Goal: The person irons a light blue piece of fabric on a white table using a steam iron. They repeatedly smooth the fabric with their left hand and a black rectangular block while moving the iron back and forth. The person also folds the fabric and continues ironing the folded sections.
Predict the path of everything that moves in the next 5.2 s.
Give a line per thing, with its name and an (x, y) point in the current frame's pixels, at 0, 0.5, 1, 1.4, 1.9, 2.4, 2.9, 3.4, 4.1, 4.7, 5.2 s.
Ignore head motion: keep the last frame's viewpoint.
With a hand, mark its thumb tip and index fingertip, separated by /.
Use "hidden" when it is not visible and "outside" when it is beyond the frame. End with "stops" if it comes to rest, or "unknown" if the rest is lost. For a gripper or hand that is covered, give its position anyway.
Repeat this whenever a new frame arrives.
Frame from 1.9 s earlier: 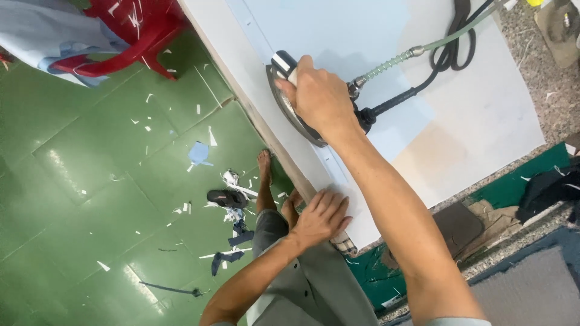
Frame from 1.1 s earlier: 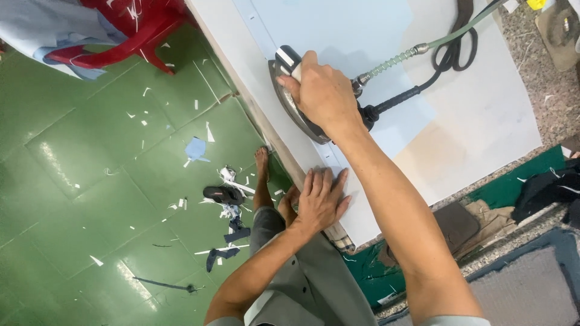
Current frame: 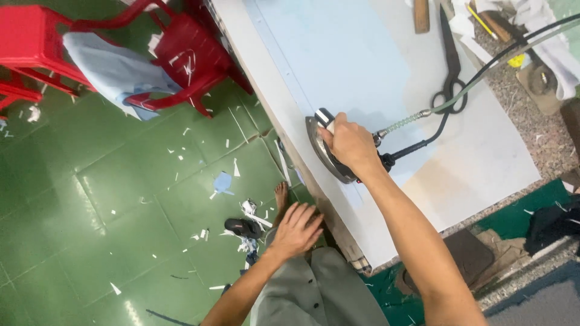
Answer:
steam iron: (337, 149) (335, 151) (340, 160) (351, 195) (378, 216) (333, 99) outside outside (373, 101) (378, 106) (331, 82)
black rectangular block: hidden outside outside (296, 66) (326, 130) outside outside outside outside outside outside
left hand: (323, 230)/(324, 215) (264, 111)/(261, 86) (254, 4)/outside (279, 101)/(308, 93) (314, 150)/(340, 156) outside outside outside outside (307, 15)/outside (306, 16)/outside
right hand: (319, 132)/(338, 135) (318, 129)/(337, 135) (319, 136)/(338, 139) (345, 175)/(362, 177) (384, 195)/(399, 209) (321, 58)/(338, 68) outside outside (401, 56)/(403, 78) (367, 109)/(402, 92) (334, 38)/(346, 52)

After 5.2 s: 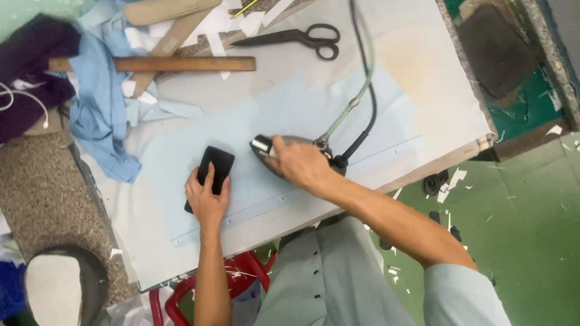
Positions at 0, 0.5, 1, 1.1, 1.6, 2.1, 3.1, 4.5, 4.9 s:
steam iron: (292, 158) (369, 138) (417, 47) (416, 43) (418, 42) (418, 42) (418, 42) (409, 143) (432, 53)
black rectangular block: (209, 179) (213, 181) (335, 136) (336, 131) (305, 139) (304, 140) (305, 145) (313, 192) (405, 142)
left hand: (228, 178)/(213, 164) (230, 182)/(218, 165) (351, 145)/(349, 122) (352, 141)/(350, 116) (322, 145)/(317, 125) (322, 146)/(315, 126) (324, 148)/(316, 129) (330, 204)/(325, 174) (420, 157)/(422, 130)
right hand: (269, 163)/(280, 150) (357, 130)/(373, 126) (411, 11)/(435, 12) (421, 3)/outside (444, 150)/(456, 130) (413, 147)/(421, 138) (430, 81)/(450, 36) (402, 145)/(413, 133) (426, 22)/(445, 14)

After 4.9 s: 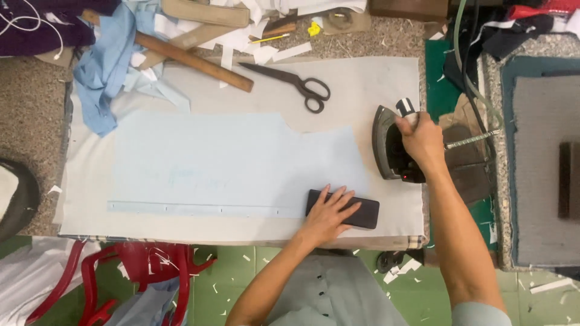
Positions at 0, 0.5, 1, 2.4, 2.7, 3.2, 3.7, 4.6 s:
steam iron: (399, 145) (397, 124) (397, 124) (397, 124) (397, 124) (397, 124) (385, 132) (234, 172)
black rectangular block: (343, 209) (248, 179) (134, 175) (69, 174) stops
light blue fabric panel: (234, 165) (234, 165) (234, 165) (268, 159) stops
left hand: (351, 228)/(360, 205) (259, 188)/(252, 166) (143, 183)/(125, 163) (250, 190)/(244, 192) (241, 199)/(228, 178) (249, 204)/(237, 180) (238, 218)/(225, 194) (180, 173)/(179, 149)
right hand: (396, 118)/(417, 118) (374, 149)/(385, 120) (232, 193)/(225, 177) (296, 209)/(294, 199) (311, 192)/(311, 180) (403, 146)/(410, 123) (370, 115)/(386, 111) (204, 162)/(224, 155)

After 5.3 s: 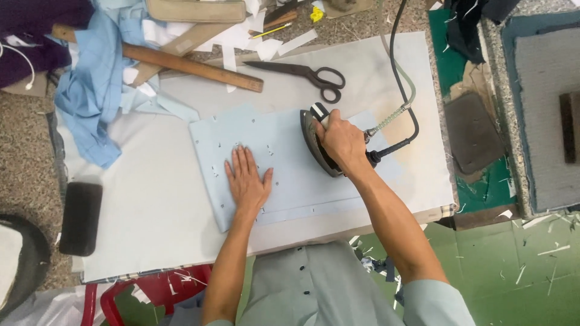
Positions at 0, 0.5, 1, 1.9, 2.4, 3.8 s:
steam iron: (328, 143) (354, 144) (248, 142) (352, 152) (416, 106) (406, 112)
large black scissors: (304, 73) (304, 73) (304, 73) (304, 73) (304, 73) (309, 103)
left hand: (272, 168)/(248, 150) (184, 157)/(187, 127) (259, 173)/(233, 159) (263, 176)/(236, 160) (264, 174)/(238, 160) (256, 239)/(231, 224)
right hand: (315, 127)/(331, 129) (341, 129)/(362, 129) (226, 133)/(243, 127) (342, 133)/(358, 137) (422, 75)/(441, 68) (314, 131)/(320, 107)

